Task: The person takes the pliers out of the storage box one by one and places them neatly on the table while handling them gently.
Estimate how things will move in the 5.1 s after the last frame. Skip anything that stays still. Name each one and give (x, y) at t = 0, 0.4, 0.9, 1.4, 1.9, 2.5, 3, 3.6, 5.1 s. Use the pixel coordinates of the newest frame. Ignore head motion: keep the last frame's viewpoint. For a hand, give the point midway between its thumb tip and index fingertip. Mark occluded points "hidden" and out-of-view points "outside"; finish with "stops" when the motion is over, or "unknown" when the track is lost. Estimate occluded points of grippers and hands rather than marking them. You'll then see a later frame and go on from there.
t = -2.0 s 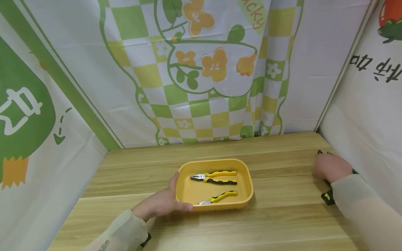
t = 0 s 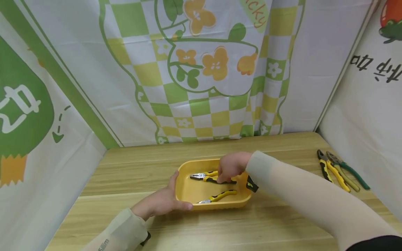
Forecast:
yellow and black needle-nose pliers: (217, 198) (217, 198) (216, 198) (217, 197) (217, 197) (209, 188) (209, 167) (246, 147) (264, 180)
right hand: (214, 181) (220, 185) (219, 192) (219, 192) (221, 194) (219, 183) (220, 169) (250, 158) (255, 181)

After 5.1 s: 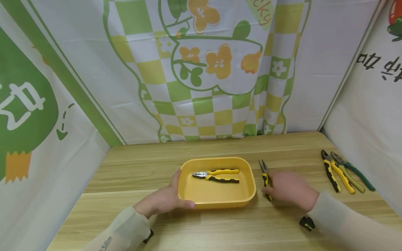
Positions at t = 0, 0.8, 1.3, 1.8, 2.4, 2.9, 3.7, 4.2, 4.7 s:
yellow and black needle-nose pliers: (267, 180) (273, 177) (292, 170) (309, 169) (315, 170) (317, 169) (318, 171) stops
right hand: (258, 181) (265, 189) (286, 183) (303, 183) (310, 182) (310, 181) (273, 158) (225, 163) (211, 169)

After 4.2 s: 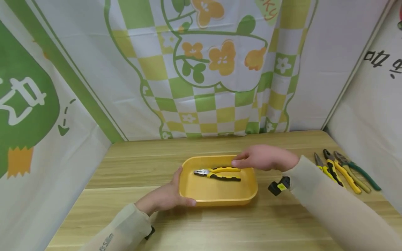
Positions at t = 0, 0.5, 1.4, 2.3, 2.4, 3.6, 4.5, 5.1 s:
yellow and black combination pliers: (216, 174) (216, 174) (214, 180) (213, 185) (214, 185) (213, 182) (228, 155) (268, 145)
right hand: (226, 161) (212, 167) (215, 177) (221, 181) (219, 177) (218, 181) (237, 161) (275, 155)

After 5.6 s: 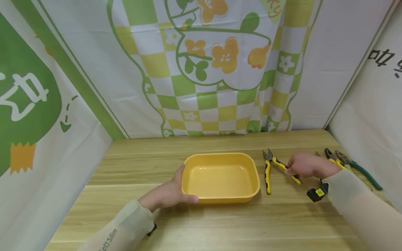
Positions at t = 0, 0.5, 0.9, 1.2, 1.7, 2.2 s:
right hand: (282, 171) (282, 178) (273, 177) (256, 179) (268, 181) unknown

